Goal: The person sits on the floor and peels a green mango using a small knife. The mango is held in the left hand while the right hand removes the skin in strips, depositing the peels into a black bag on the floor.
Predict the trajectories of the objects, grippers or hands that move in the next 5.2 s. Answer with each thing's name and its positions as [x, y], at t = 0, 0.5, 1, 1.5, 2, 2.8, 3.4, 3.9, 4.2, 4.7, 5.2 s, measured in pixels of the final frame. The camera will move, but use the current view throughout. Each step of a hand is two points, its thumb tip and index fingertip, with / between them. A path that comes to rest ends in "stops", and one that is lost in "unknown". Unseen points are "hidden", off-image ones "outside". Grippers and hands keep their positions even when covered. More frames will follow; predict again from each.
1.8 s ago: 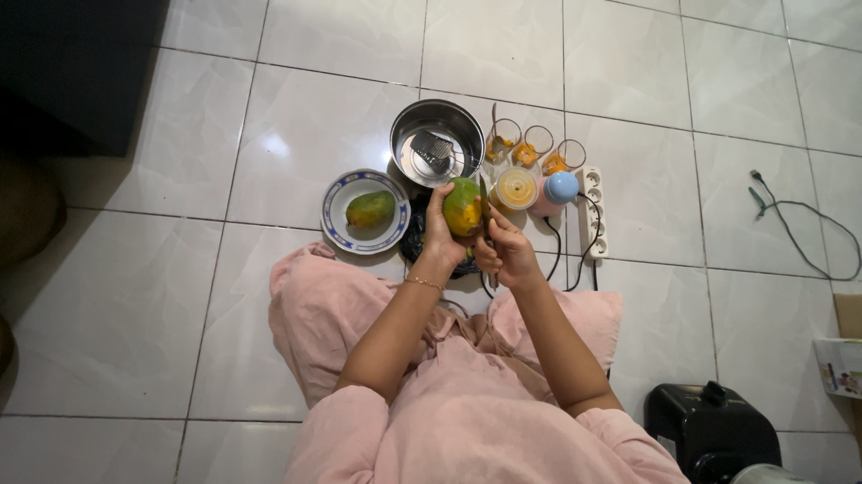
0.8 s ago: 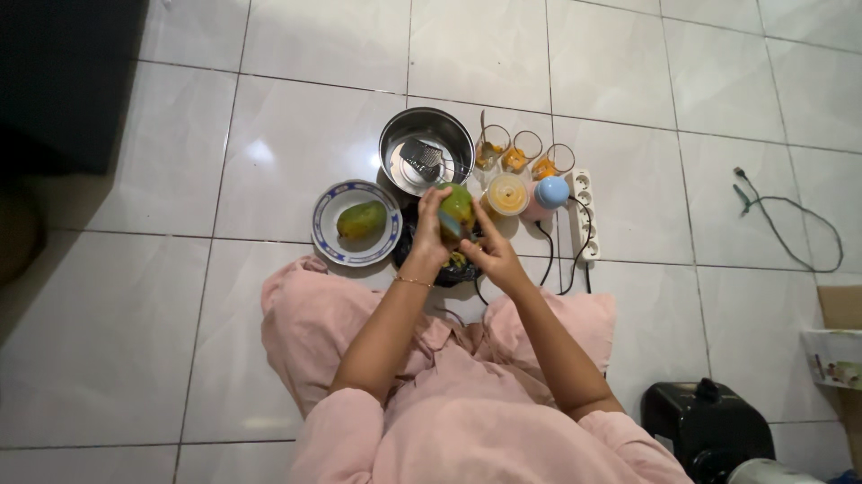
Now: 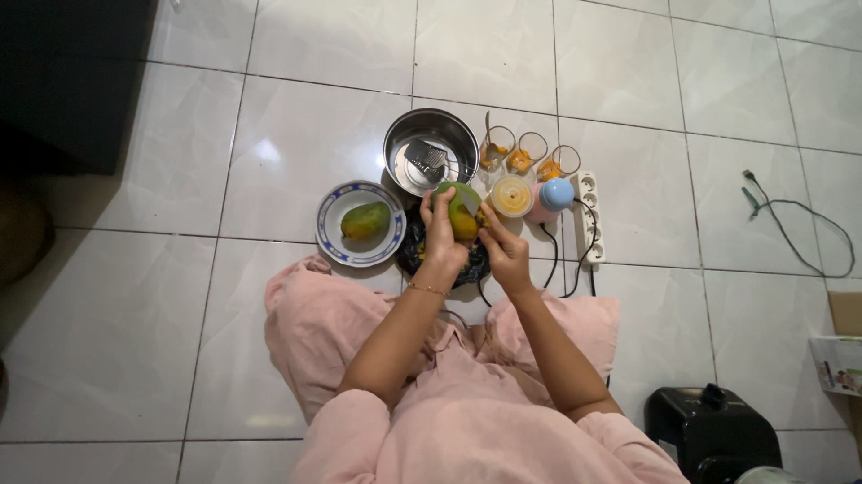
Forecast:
small knife: [480, 218] [480, 215] [489, 211] [482, 227] [491, 235] [465, 244] [468, 238] stops
left hand: [448, 192]/[433, 190] [440, 193]/[419, 194] [417, 193]/[439, 193] [429, 192]/[464, 188] [435, 188]/[439, 172] [436, 195]/[449, 190] [439, 192]/[434, 179] [446, 195]/[434, 176] [447, 194]/[439, 176] [441, 197]/[429, 178] [447, 201]/[433, 182]
right hand: [481, 232]/[485, 205] [482, 229]/[487, 202] [486, 223]/[497, 198] [484, 240]/[475, 228] [488, 220]/[483, 205] [463, 254]/[474, 205] [466, 249]/[474, 202] [469, 246]/[482, 198] stops

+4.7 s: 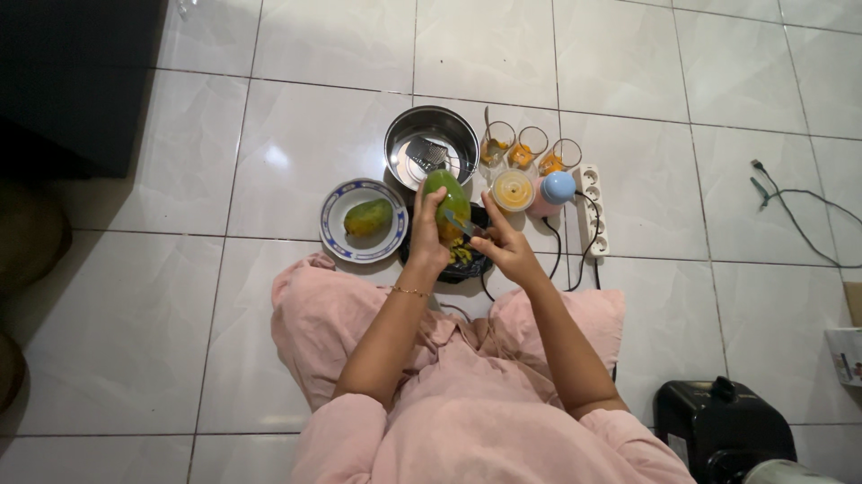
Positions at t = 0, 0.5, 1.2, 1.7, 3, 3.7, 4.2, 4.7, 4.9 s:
green mango: [447, 204] [453, 208] [455, 208] [456, 211] [401, 214] [440, 212] [447, 208] stops
small knife: [473, 233] [468, 229] [472, 227] [472, 227] [641, 163] [604, 165] [484, 211] [462, 232] [460, 231]
left hand: [441, 193]/[430, 175] [447, 197]/[435, 179] [447, 196]/[442, 179] [449, 198]/[444, 182] [384, 195]/[397, 199] [428, 191]/[438, 196] [435, 186]/[445, 191] [440, 189]/[441, 179] [439, 187]/[440, 176]
right hand: [473, 242]/[488, 192] [470, 238]/[484, 190] [475, 239]/[486, 192] [474, 238]/[485, 192] [616, 158]/[630, 156] [587, 167]/[593, 164] [485, 206]/[474, 192] [461, 244]/[468, 200] [462, 242]/[468, 199]

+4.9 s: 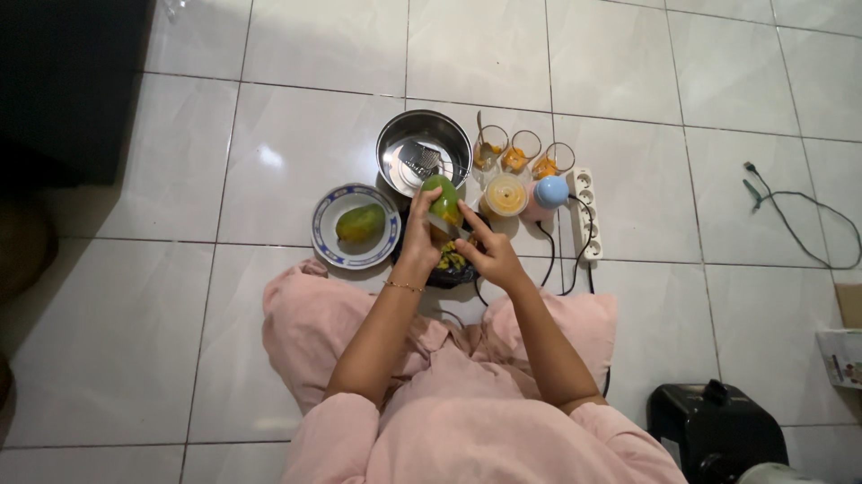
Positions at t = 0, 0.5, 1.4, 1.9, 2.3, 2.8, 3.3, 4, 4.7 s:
small knife: [457, 234] [463, 226] [460, 217] [467, 218] [469, 231] [463, 218] [484, 201] [471, 229] [464, 241]
left hand: [435, 190]/[437, 179] [441, 195]/[438, 181] [433, 195]/[419, 191] [438, 197]/[428, 184] [442, 195]/[429, 181] [438, 193]/[427, 186] [410, 195]/[419, 197] [433, 203]/[436, 179] [442, 198]/[443, 183]
right hand: [458, 244]/[465, 202] [464, 238]/[466, 204] [462, 232]/[462, 209] [466, 232]/[470, 199] [470, 240]/[469, 203] [464, 232]/[464, 206] [483, 215]/[490, 193] [473, 231]/[478, 200] [466, 254]/[472, 208]

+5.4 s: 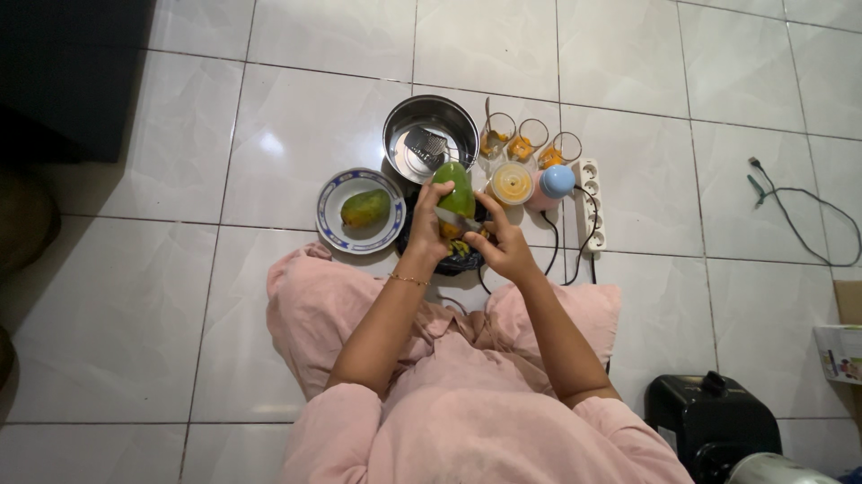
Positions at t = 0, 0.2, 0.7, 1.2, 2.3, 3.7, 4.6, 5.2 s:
green mango: [454, 198] [454, 197] [459, 201] [454, 200] [456, 203] [453, 206] [437, 204] [437, 204]
small knife: [467, 225] [470, 226] [468, 224] [471, 224] [473, 222] [472, 216] [484, 205] [482, 221]
left hand: [445, 185]/[448, 172] [447, 185]/[449, 171] [451, 186]/[455, 171] [446, 189]/[450, 175] [447, 187]/[459, 185] [446, 190]/[447, 182] [428, 185]/[424, 176] [427, 184]/[429, 176]
right hand: [469, 236]/[482, 191] [473, 235]/[486, 190] [472, 234]/[484, 190] [475, 233]/[489, 189] [478, 233]/[484, 194] [476, 230]/[471, 203] [493, 221]/[484, 198] [491, 237]/[465, 219]

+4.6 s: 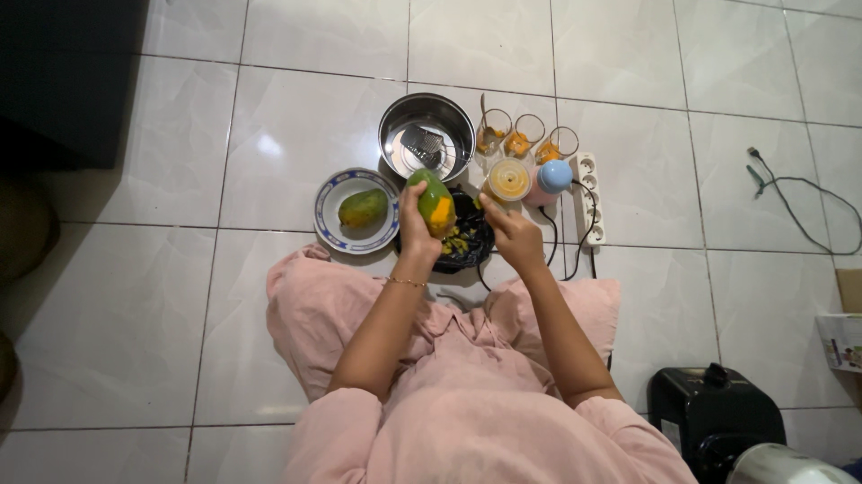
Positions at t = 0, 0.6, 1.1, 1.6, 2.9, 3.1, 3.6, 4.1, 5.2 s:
green mango: [432, 203] [433, 203] [444, 199] [450, 201] [453, 202] [453, 201] [456, 206] [453, 204] [426, 203]
small knife: [481, 203] [479, 219] [472, 230] [468, 223] [471, 222] [471, 223] [470, 219] [468, 212] [484, 215]
left hand: [423, 184]/[419, 175] [422, 183]/[425, 175] [436, 186]/[434, 170] [444, 190]/[448, 169] [445, 189]/[453, 170] [444, 189]/[451, 171] [448, 192]/[457, 178] [442, 188]/[449, 176] [417, 186]/[424, 183]
right hand: [490, 219]/[480, 196] [488, 235]/[462, 216] [473, 241]/[479, 191] [471, 236]/[477, 189] [474, 231]/[480, 188] [475, 231]/[479, 189] [474, 231]/[473, 199] [473, 225]/[471, 198] [492, 232]/[468, 213]

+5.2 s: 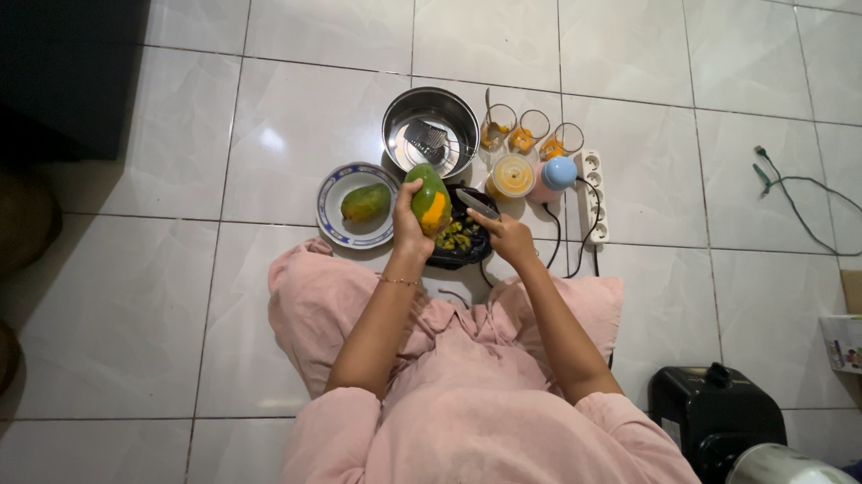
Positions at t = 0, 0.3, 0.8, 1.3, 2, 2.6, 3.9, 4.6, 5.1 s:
green mango: [428, 199] [438, 201] [452, 205] [453, 200] [454, 200] [456, 201] [453, 200] [453, 199] [438, 196]
small knife: [486, 211] [492, 194] [470, 229] [468, 225] [467, 223] [464, 219] [465, 211] [468, 203] [487, 185]
left hand: [419, 182]/[426, 178] [425, 181]/[438, 179] [445, 187]/[452, 174] [441, 185]/[448, 167] [442, 187]/[447, 167] [443, 185]/[449, 168] [439, 183]/[445, 165] [436, 184]/[441, 167] [421, 178]/[429, 166]
right hand: [495, 228]/[470, 209] [491, 209]/[493, 178] [474, 236]/[472, 188] [472, 236]/[473, 185] [467, 233]/[472, 185] [465, 228]/[475, 185] [470, 226]/[470, 195] [472, 218]/[473, 191] [489, 212]/[492, 186]

